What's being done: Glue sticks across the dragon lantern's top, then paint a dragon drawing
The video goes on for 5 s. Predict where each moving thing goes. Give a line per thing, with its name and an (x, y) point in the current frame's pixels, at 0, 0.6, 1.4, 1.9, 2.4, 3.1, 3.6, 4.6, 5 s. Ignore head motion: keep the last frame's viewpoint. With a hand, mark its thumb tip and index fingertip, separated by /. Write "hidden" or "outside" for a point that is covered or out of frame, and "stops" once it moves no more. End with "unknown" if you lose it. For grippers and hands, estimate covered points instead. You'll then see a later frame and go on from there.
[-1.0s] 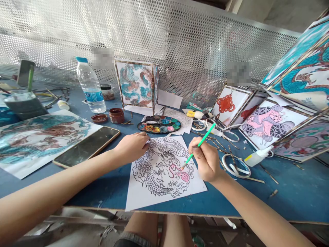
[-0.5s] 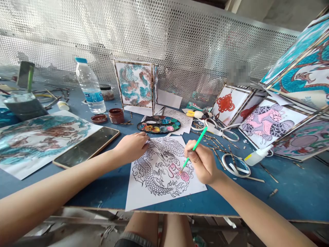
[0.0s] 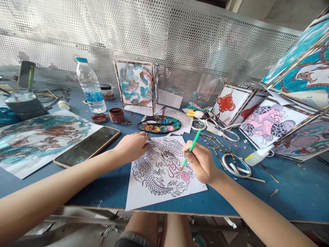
green paintbrush: (191, 150) (191, 150) (185, 153) (186, 153) (187, 152) (188, 153) (188, 154) (190, 151) (189, 149)

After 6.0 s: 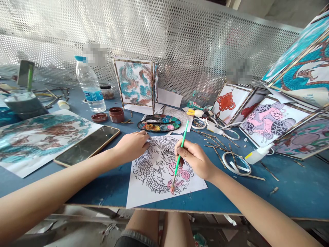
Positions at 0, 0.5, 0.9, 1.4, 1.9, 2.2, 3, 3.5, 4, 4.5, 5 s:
green paintbrush: (180, 155) (182, 152) (184, 150) (184, 154) (183, 155) (190, 148) (188, 151) (189, 152) (188, 153) (189, 150) (191, 148)
right hand: (176, 148)/(177, 156) (179, 146)/(180, 154) (181, 145)/(182, 154) (180, 148)/(183, 158) (179, 149)/(182, 159) (186, 141)/(187, 152) (185, 144)/(186, 156) (184, 145)/(187, 157) (184, 146)/(187, 157) (186, 145)/(188, 157) (188, 143)/(190, 154)

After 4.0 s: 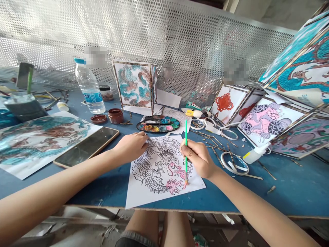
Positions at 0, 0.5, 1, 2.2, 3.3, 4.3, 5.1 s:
green paintbrush: (186, 153) (187, 151) (189, 148) (189, 149) (194, 142) (192, 144) (194, 141)
right hand: (182, 146)/(185, 158) (183, 146)/(186, 157) (186, 143)/(189, 154) (185, 143)/(187, 154) (191, 135)/(193, 147) (189, 137)/(190, 149) (192, 137)/(193, 148)

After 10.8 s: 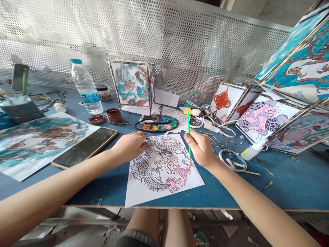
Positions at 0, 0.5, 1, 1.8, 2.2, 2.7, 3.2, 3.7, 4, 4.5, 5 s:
green paintbrush: (189, 139) (189, 139) (189, 137) (191, 138) (192, 137) (195, 131) (197, 122) (187, 130) (184, 124) (158, 127) (116, 95)
left hand: (147, 142)/(147, 139) (147, 142)/(147, 139) (147, 142)/(147, 139) (147, 142)/(147, 140) (147, 142)/(147, 139) (147, 142)/(148, 139) (152, 145)/(150, 146) (152, 142)/(151, 146) (154, 143)/(148, 143) (155, 138)/(156, 142) (120, 95)/(124, 95)
right hand: (186, 135)/(189, 143) (185, 135)/(188, 144) (185, 134)/(189, 143) (186, 135)/(190, 144) (188, 135)/(191, 145) (193, 126)/(190, 132) (197, 121)/(193, 122) (183, 132)/(177, 128) (184, 122)/(181, 123) (157, 119)/(159, 126) (184, 120)/(185, 115)

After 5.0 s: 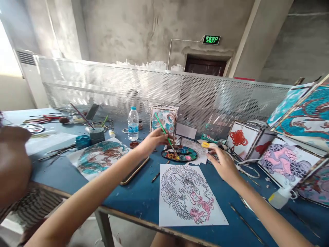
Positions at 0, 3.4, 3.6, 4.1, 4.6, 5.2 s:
green paintbrush: (166, 134) (148, 111) (182, 133) (194, 131) (190, 139) (188, 140)
left hand: (169, 135)/(170, 134) (159, 118)/(159, 117) (184, 131)/(184, 132) (169, 147)/(169, 137) (165, 159)/(166, 160) (165, 161)/(165, 160)
right hand: (208, 154)/(207, 149) (214, 150)/(210, 144) (184, 146)/(185, 138) (190, 131)/(192, 136) (185, 138)/(187, 144) (183, 139)/(187, 146)

